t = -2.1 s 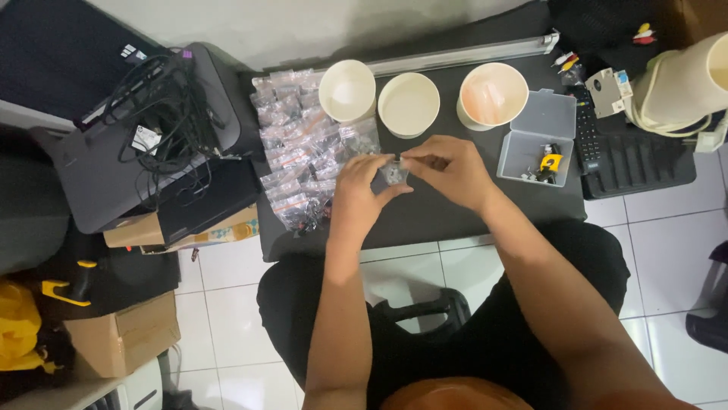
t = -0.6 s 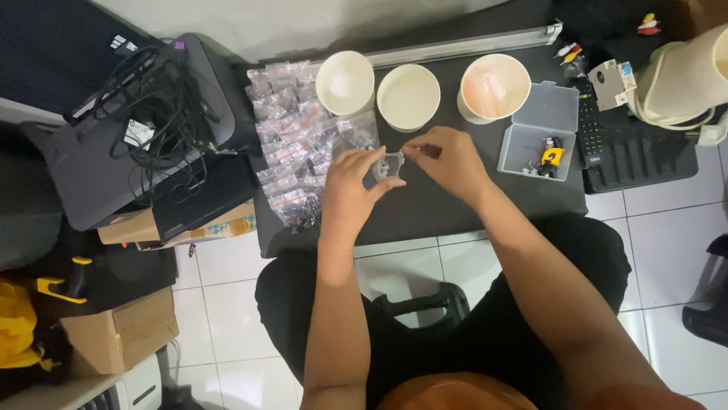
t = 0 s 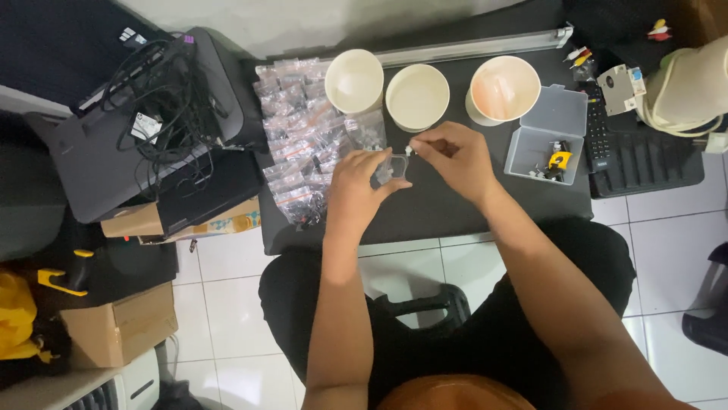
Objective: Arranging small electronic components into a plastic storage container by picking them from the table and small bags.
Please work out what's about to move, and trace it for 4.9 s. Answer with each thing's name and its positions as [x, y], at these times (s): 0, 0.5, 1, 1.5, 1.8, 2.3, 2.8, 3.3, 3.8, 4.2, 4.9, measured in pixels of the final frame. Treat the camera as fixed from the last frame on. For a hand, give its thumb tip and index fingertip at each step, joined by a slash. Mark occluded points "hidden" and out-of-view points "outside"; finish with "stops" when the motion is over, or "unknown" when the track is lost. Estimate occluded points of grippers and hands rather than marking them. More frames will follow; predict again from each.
tiny white component: hidden hidden hidden hidden [417, 153] [409, 145] [402, 155] hidden hidden hidden hidden
tiny white component: hidden hidden hidden hidden hidden hidden hidden [420, 152] [404, 171] hidden hidden
tiny white component: hidden hidden hidden hidden hidden hidden hidden hidden hidden [432, 150] [418, 155]
right hand: [416, 144]/[416, 140] [415, 148]/[417, 144] [412, 140]/[412, 135] [410, 156]/[407, 148] [425, 147]/[424, 143] [414, 141]/[413, 136] [407, 156]/[404, 148] [428, 151]/[428, 144] [404, 165]/[404, 157] [433, 138]/[430, 131] [423, 152]/[422, 144]

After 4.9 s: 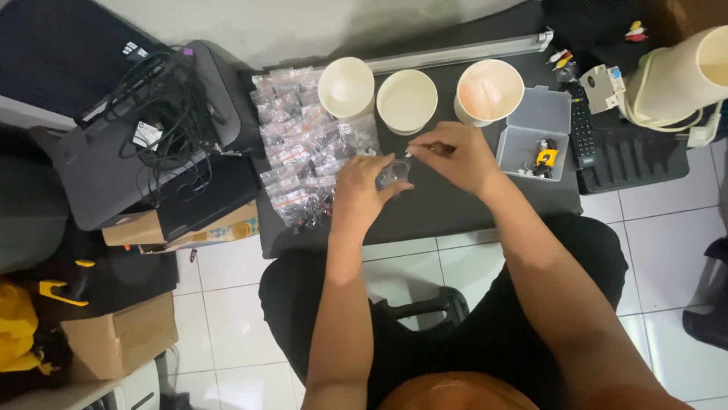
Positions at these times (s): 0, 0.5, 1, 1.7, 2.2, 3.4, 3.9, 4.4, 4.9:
small clear zip bag: [395, 173] [395, 174] [395, 174] [399, 169] [408, 175] [407, 174] [408, 179] [401, 180] [386, 159]
tiny white component: hidden [434, 146] [414, 147] hidden hidden hidden hidden hidden hidden
left hand: [409, 183]/[393, 157] [410, 186]/[393, 158] [410, 186]/[393, 159] [409, 175]/[397, 147] [417, 195]/[402, 154] [398, 175]/[395, 174] [405, 175]/[405, 172] [394, 173]/[397, 166] [385, 179]/[374, 172]
right hand: [413, 151]/[412, 143] [441, 144]/[441, 135] [423, 146]/[421, 141] [418, 167]/[412, 155] [421, 166]/[419, 161] [421, 165]/[416, 165] [414, 172]/[410, 172] [409, 192]/[407, 176] [399, 177]/[397, 156]

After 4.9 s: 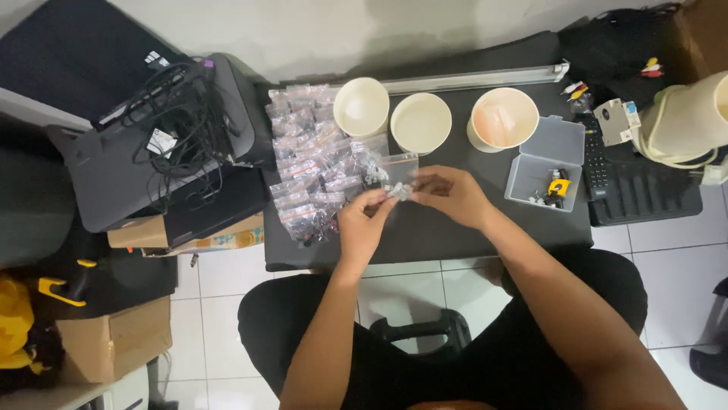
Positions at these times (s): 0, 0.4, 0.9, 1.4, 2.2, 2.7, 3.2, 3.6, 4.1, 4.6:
small clear zip bag: [399, 179] [379, 176] stops
yellow square piece with hole: [559, 187] [559, 187] [559, 187] [559, 187] [560, 182] [552, 173] [566, 170] [565, 166] [536, 174] [444, 186]
left hand: [397, 200]/[387, 192] [376, 196]/[366, 188] [375, 194]/[369, 186] [403, 190]/[398, 182] [540, 186]/[533, 192] [557, 176]/[553, 191] [547, 182]/[543, 197] [548, 185]/[545, 196] [542, 184]/[539, 158] [444, 195]/[441, 173]
right hand: [412, 199]/[411, 177] [397, 194]/[393, 172] [393, 187]/[396, 177] [436, 179]/[435, 174] [558, 199]/[563, 181] [572, 189]/[571, 191] [580, 177]/[572, 173] [583, 172]/[578, 166] [557, 176]/[549, 172] [460, 193]/[453, 177]

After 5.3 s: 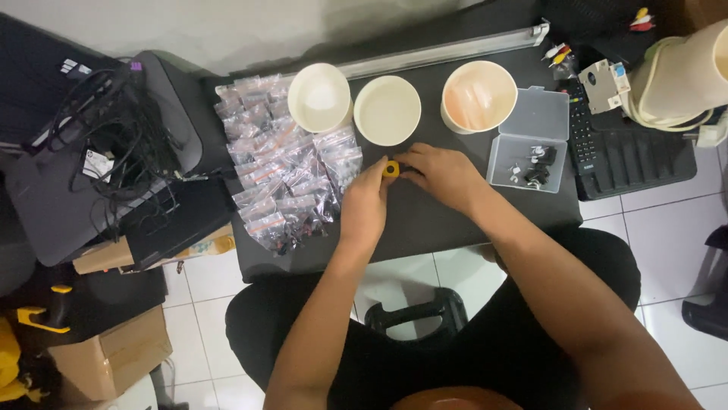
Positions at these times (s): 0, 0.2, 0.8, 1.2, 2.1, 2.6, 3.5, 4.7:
black L-shaped connector: hidden hidden hidden [531, 169] [412, 162] stops
left hand: [387, 178]/[385, 158] [390, 177]/[384, 156] [447, 205]/[443, 200] [452, 218]/[445, 210] [427, 234]/[423, 214] [425, 236]/[423, 215] [426, 237]/[423, 214] [429, 241]/[425, 214]
right hand: [404, 174]/[401, 161] [405, 174]/[401, 161] [536, 168]/[535, 159] [532, 179]/[535, 172] [410, 169]/[409, 158] [416, 173]/[411, 154] [453, 175]/[453, 162] [449, 174]/[451, 163]

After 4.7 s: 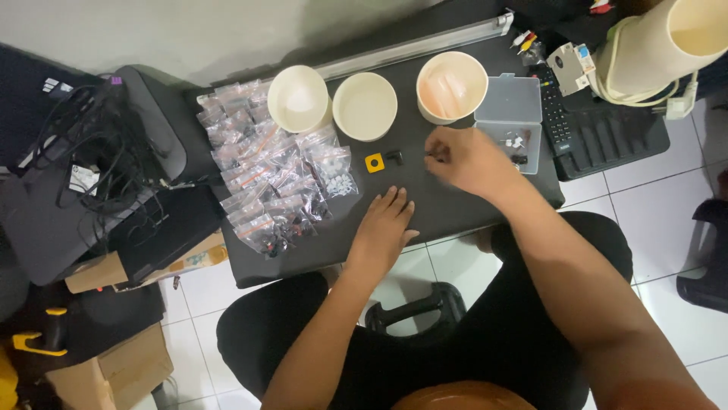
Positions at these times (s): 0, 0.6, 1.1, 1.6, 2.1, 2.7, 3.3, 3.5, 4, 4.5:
black L-shaped connector: [433, 154] [417, 152] [414, 154] stops
tiny black component: hidden hidden hidden hidden hidden hidden [429, 178] [406, 185] [390, 190] [378, 186]
left hand: [417, 231]/[412, 205] [414, 233]/[412, 205] [415, 232]/[412, 205] [414, 232]/[412, 205] [415, 231]/[413, 204] [418, 231]/[413, 202] [417, 213]/[410, 200] [406, 205]/[389, 184] [391, 198]/[387, 183] [376, 187]/[376, 186]
right hand: [429, 163]/[431, 153] [425, 148]/[418, 141] [418, 164]/[412, 148] [415, 162]/[411, 145] [421, 162]/[419, 144] [518, 157]/[522, 154] [436, 169]/[427, 171] [408, 181]/[403, 184] [392, 183]/[388, 187] [400, 176]/[397, 178]

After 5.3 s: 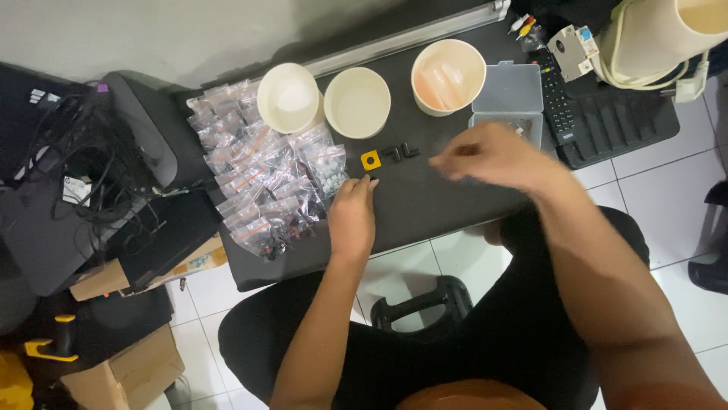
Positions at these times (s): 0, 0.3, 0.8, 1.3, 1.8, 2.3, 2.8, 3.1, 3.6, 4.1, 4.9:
tiny black component: hidden hidden hidden [430, 155] [390, 171] [383, 175] stops
left hand: [374, 184]/[369, 180] [404, 205]/[399, 197] [424, 214]/[415, 203] [426, 222]/[417, 210] [419, 238]/[412, 215] [391, 210]/[379, 196] [385, 201]/[371, 189] [384, 199]/[370, 191] [385, 197]/[367, 180] [400, 202]/[386, 189] [437, 212]/[422, 195]
right hand: [436, 159]/[435, 163] [516, 142]/[538, 144] [544, 140]/[543, 141] [432, 162]/[432, 147] [392, 174]/[387, 166] [388, 181]/[383, 171] [388, 180]/[383, 172] [386, 182]/[383, 172] [386, 181]/[381, 172] [407, 165]/[404, 159] [516, 139]/[514, 135]

